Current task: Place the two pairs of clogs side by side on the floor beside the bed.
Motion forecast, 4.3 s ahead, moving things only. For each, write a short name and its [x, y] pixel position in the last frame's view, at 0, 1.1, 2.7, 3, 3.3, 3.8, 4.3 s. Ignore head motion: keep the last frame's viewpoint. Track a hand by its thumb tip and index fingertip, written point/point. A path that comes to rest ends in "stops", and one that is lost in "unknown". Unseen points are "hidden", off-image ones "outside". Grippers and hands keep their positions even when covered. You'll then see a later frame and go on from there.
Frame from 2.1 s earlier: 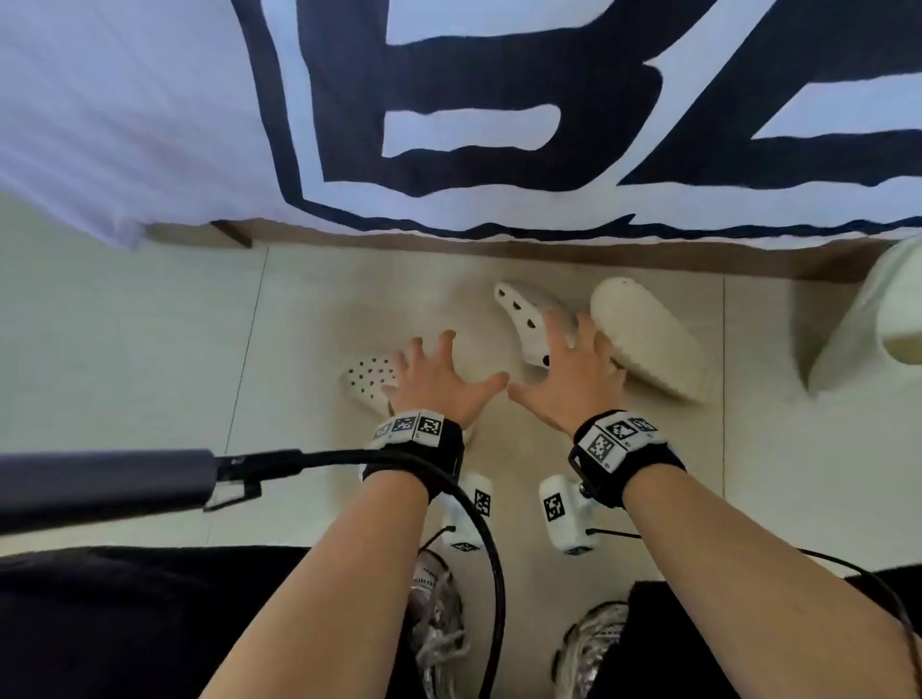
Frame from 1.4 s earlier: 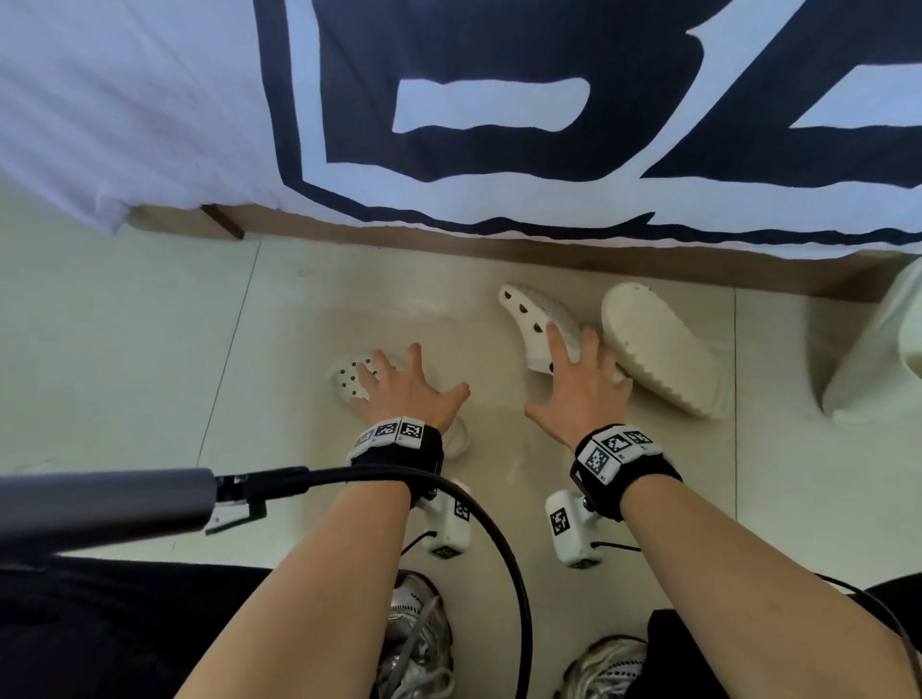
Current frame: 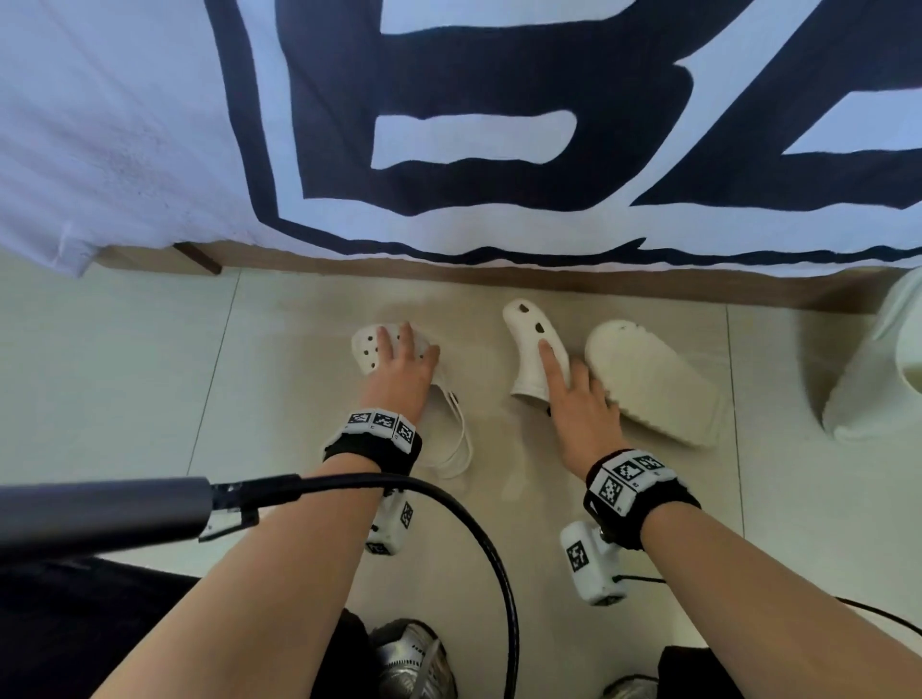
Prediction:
white perforated clog: [415, 395] [499, 349] [534, 361] [532, 365] [529, 371] [531, 355] [519, 365]
white perforated clog: [540, 360] [578, 461] hidden hidden hidden [448, 342] [451, 360]
left hand: [403, 373]/[426, 345] [491, 322]/[528, 310] [534, 333]/[562, 330] unknown
right hand: [567, 419]/[547, 342] [599, 496]/[603, 411] unknown

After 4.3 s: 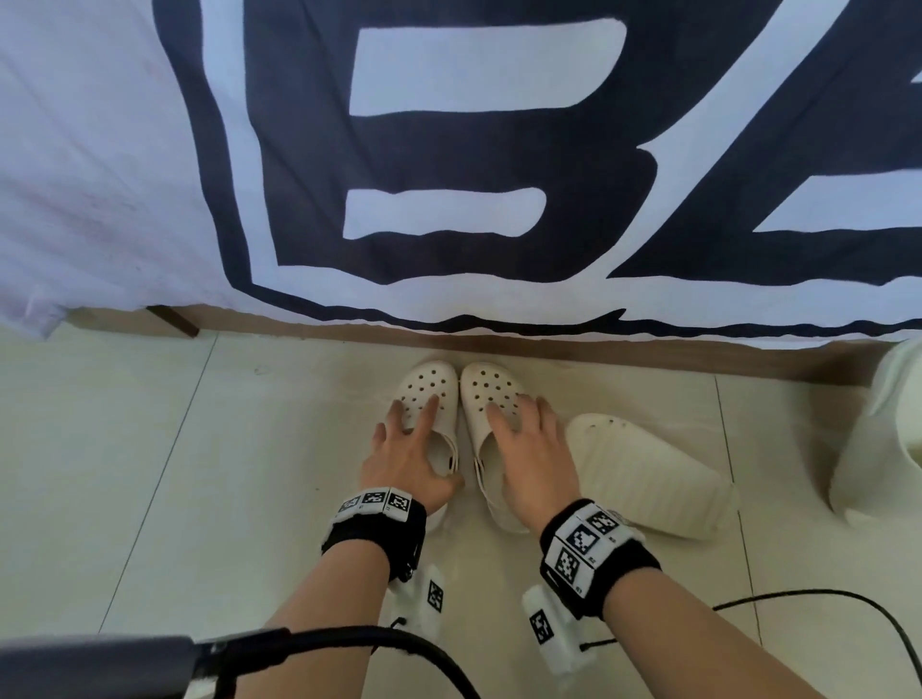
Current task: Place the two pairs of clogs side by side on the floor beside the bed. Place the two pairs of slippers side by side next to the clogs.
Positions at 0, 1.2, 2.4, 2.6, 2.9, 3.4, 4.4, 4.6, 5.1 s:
white perforated clog: [498, 440] [499, 428] [504, 416] stops
white perforated clog: [426, 432] [438, 420] stops
cream slide slipper: [651, 476] [651, 476] [665, 520] [666, 559] [634, 577] [654, 530] [727, 474] [721, 462] [711, 455]
cream slide slipper: [885, 440] [885, 440] outside outside outside [889, 468] outside outside outside
left hand: [460, 476]/[435, 397] [449, 416]/[462, 369] [668, 500]/[670, 475] [673, 563]/[654, 519] [652, 606]/[644, 587] [605, 537]/[605, 550] [671, 461]/[664, 474] [661, 446]/[652, 459] [665, 462]/[679, 471]
right hand: [507, 459]/[491, 404] [521, 419]/[502, 380] [859, 454]/outside [854, 454]/outside [849, 468]/outside [859, 538]/[817, 421] outside outside outside/[868, 446]

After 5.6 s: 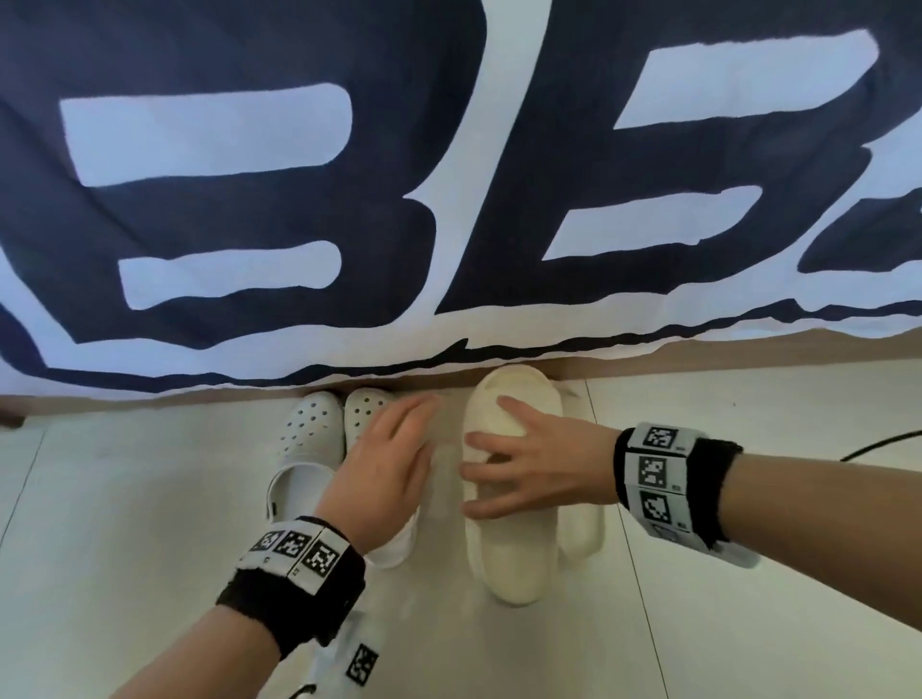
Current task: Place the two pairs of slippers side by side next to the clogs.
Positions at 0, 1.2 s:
cream slide slipper: [513, 480] [492, 474]
left hand: [427, 445]/[434, 402] [467, 469]/[467, 409]
right hand: [555, 474]/[481, 482] [542, 458]/[478, 467]

